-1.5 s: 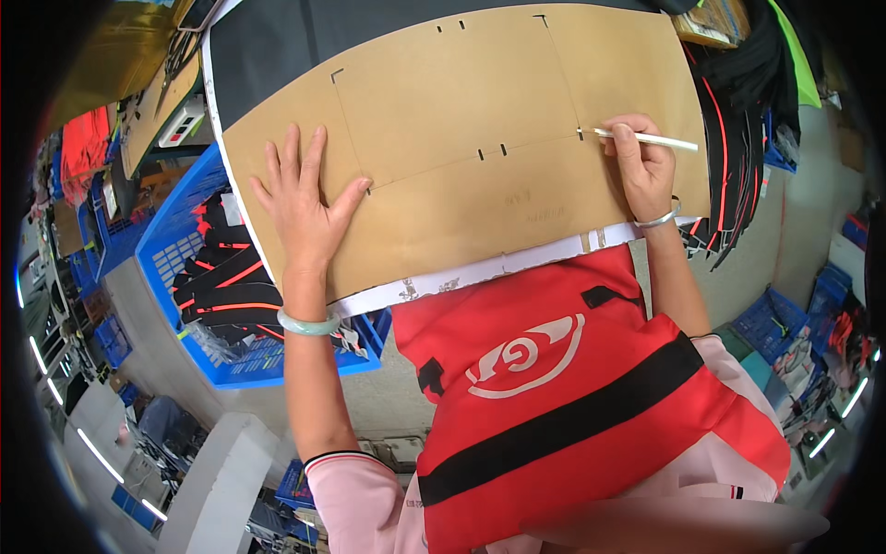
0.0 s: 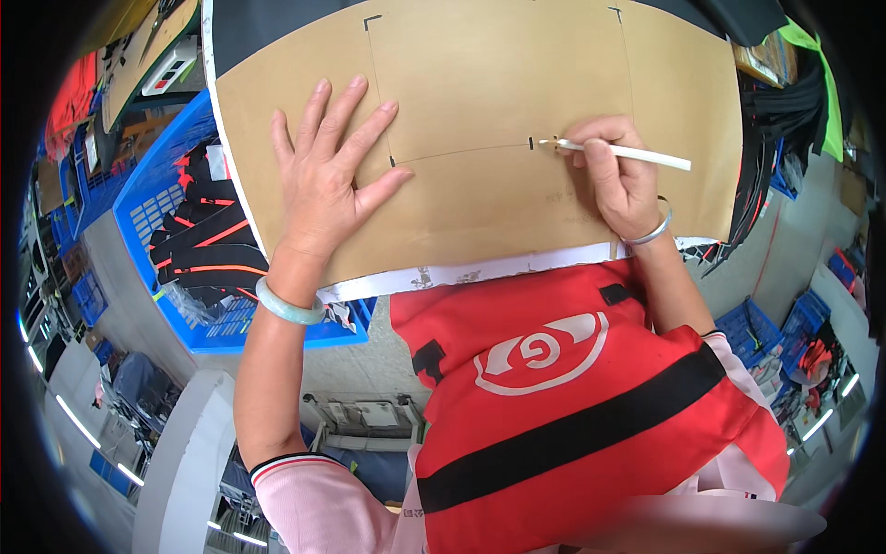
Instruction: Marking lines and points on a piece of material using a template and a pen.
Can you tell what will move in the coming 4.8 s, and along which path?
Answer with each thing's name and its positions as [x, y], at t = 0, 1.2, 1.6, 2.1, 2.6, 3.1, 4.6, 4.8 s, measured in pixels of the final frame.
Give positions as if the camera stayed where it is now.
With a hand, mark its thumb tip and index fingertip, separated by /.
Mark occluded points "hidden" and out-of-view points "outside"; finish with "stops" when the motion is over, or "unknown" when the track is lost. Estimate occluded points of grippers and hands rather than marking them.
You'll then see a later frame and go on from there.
white marking pen: [619, 151] [611, 0] [574, 5] [689, 33] [680, 30] outside [451, 130] [451, 152]
right hand: [586, 136]/[579, 141] outside outside [672, 13]/[652, 18] [654, 7]/[639, 19] outside/[441, 4] [411, 144]/[423, 145] [412, 161]/[421, 156]

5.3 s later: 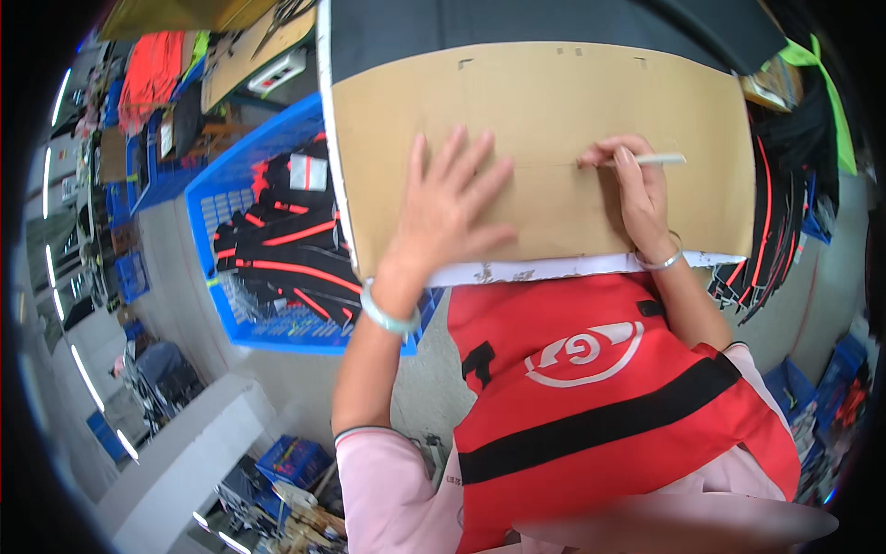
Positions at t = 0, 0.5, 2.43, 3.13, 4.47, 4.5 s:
white marking pen: [637, 161] [597, 312] hidden outside [610, 177] [608, 177]
brown cardboard template: [554, 155] [572, 142] [543, 125] [560, 150] [562, 163] [560, 161]
black fabric sheet: [512, 21] [512, 21] hidden outside hidden hidden
left hand: [504, 228]/[506, 158] [544, 252]/[551, 221] [528, 253]/[531, 231] [546, 270]/[561, 248] [558, 257]/[566, 213] [558, 257]/[565, 213]
right hand: [620, 148]/[596, 150] [594, 305]/[579, 301] unknown

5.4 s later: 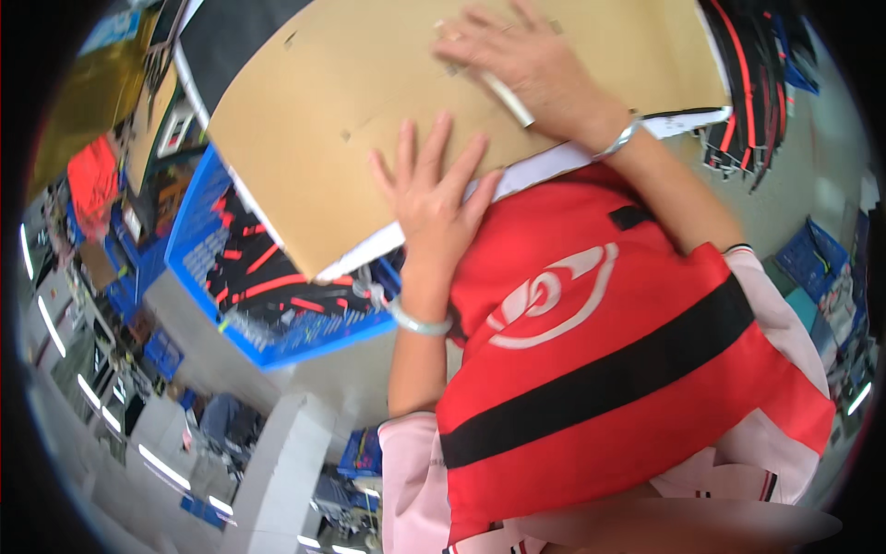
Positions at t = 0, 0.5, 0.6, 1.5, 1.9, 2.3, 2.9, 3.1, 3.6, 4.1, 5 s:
white marking pen: [491, 80] [470, 89] [470, 88] [508, 78] [548, 44] outside outside outside outside outside outside
brown cardboard template: [450, 80] [458, 60] [461, 60] [446, 57] [438, 59] [450, 71] stops
left hand: [492, 177]/[481, 139] [478, 182]/[467, 137] [477, 180]/[464, 134] [478, 184]/[466, 139] [475, 184]/[461, 139] [490, 181]/[474, 138] [497, 185]/[479, 141] [497, 186]/[481, 139] [500, 185]/[484, 138] [503, 184]/[488, 137] [514, 179]/[495, 132]
right hand: [472, 73]/[445, 46] [456, 84]/[434, 58] [455, 83]/[433, 58] [495, 65]/[472, 38] [510, 39]/[494, 4] outside outside outside outside outside [306, 21]/[321, 20]

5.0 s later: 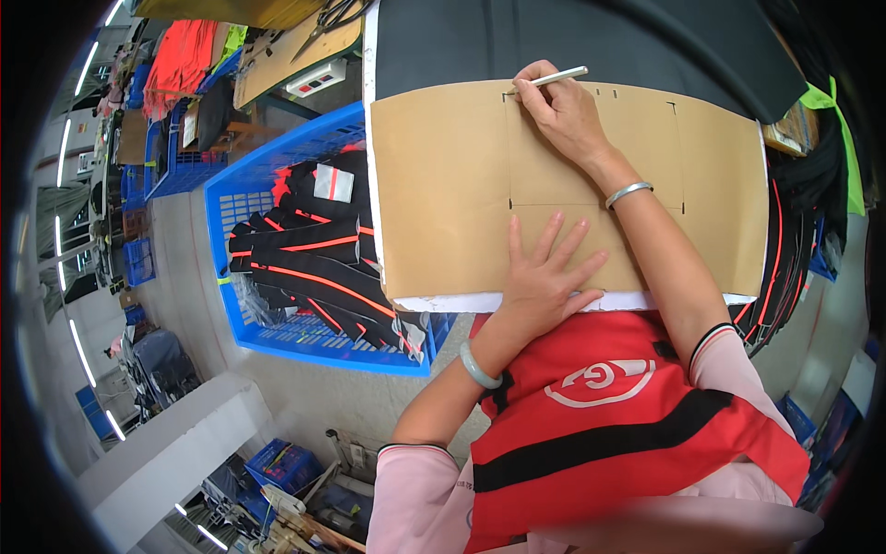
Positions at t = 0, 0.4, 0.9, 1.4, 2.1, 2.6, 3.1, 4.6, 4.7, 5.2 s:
white marking pen: [548, 80] [544, 85] [557, 138] [551, 169] [651, 193] [685, 192] [666, 204] [742, 222] [711, 268] [608, 288]
brown cardboard template: [581, 191] [581, 191] [581, 191] [581, 191] [581, 191] [581, 191] [581, 191] [581, 191] [581, 191] [588, 156]
black fabric sheet: [554, 42] [554, 42] [554, 42] [554, 42] [554, 42] [554, 42] [554, 42] [554, 42] [554, 42] [492, 31]
left hand: [597, 296]/[603, 256] [597, 298]/[605, 256] [597, 294]/[604, 253] [600, 295]/[606, 254] [590, 293]/[600, 254] [585, 292]/[597, 253] [586, 293]/[597, 254] [581, 289]/[588, 245] [579, 289]/[582, 244] [561, 251]/[584, 208]
right hand: [519, 82]/[524, 88] [518, 87]/[520, 91] [527, 144]/[527, 154] [525, 183]/[530, 183] [624, 189]/[622, 196] [655, 185]/[651, 194] [639, 196]/[640, 197] [721, 211]/[705, 216] [681, 261]/[671, 261] [616, 289]/[606, 274]

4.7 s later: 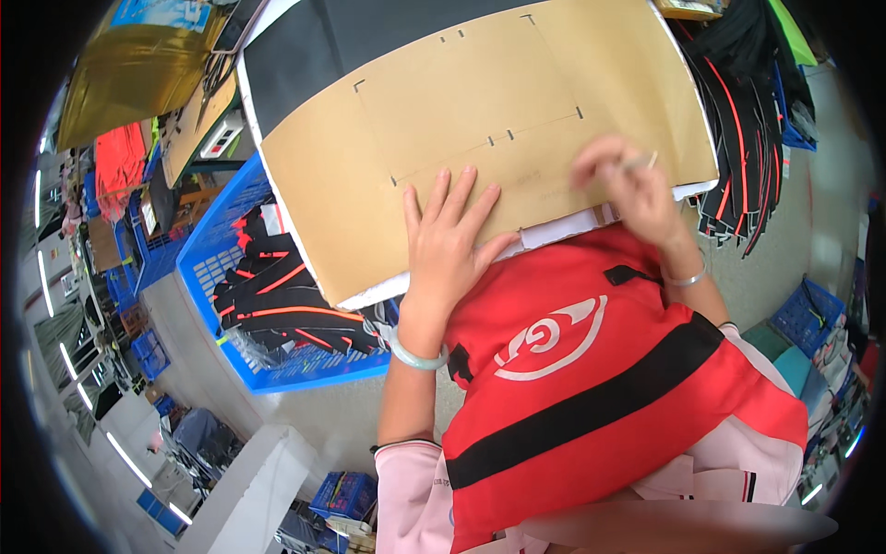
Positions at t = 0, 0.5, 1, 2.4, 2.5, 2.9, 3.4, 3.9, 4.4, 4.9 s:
white marking pen: [634, 165] [533, 226] [525, 230] [447, 145] [454, 123] [485, 35] outside outside [556, 148] [536, 157]
brown cardboard template: [479, 130] [475, 103] [479, 87] [429, 68] [430, 126] [465, 129] [492, 149] [485, 146] [506, 136] [480, 137]
black fabric sheet: [346, 30] [326, 34] outside [474, 171] outside outside outside outside stops
left hand: [509, 237]/[493, 190] [466, 205]/[467, 155] [449, 206]/[476, 173] [284, 188]/[282, 155] [261, 230]/[257, 191] [374, 282]/[378, 255] [469, 263]/[483, 237] [505, 259]/[504, 223] [509, 244]/[501, 202] [510, 236]/[507, 199]
right hand: [593, 170]/[583, 173] [544, 224]/[525, 212] [538, 227]/[524, 218] [457, 156]/[458, 141] [562, 131]/[556, 118] unknown

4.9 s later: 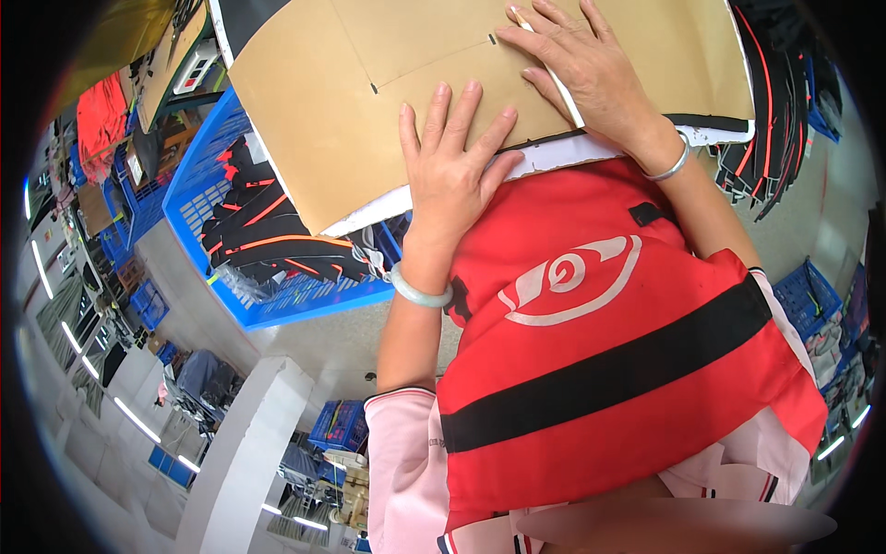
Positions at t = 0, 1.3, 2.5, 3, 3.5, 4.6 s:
white marking pen: [551, 69] [522, 85] [527, 84] [561, 70] outside [639, 36]
brown cardboard template: [485, 47] [513, 26] [516, 32] [482, 28] [484, 34] [490, 48]
left hand: [516, 157]/[515, 115] [494, 152]/[492, 107] [491, 151]/[494, 107] [493, 153]/[494, 108] [509, 156]/[510, 114] [513, 155]/[514, 111]
right hand: [530, 76]/[505, 27] [506, 83]/[490, 47] [511, 84]/[497, 45] [542, 62]/[527, 19] outside [619, 14]/outside

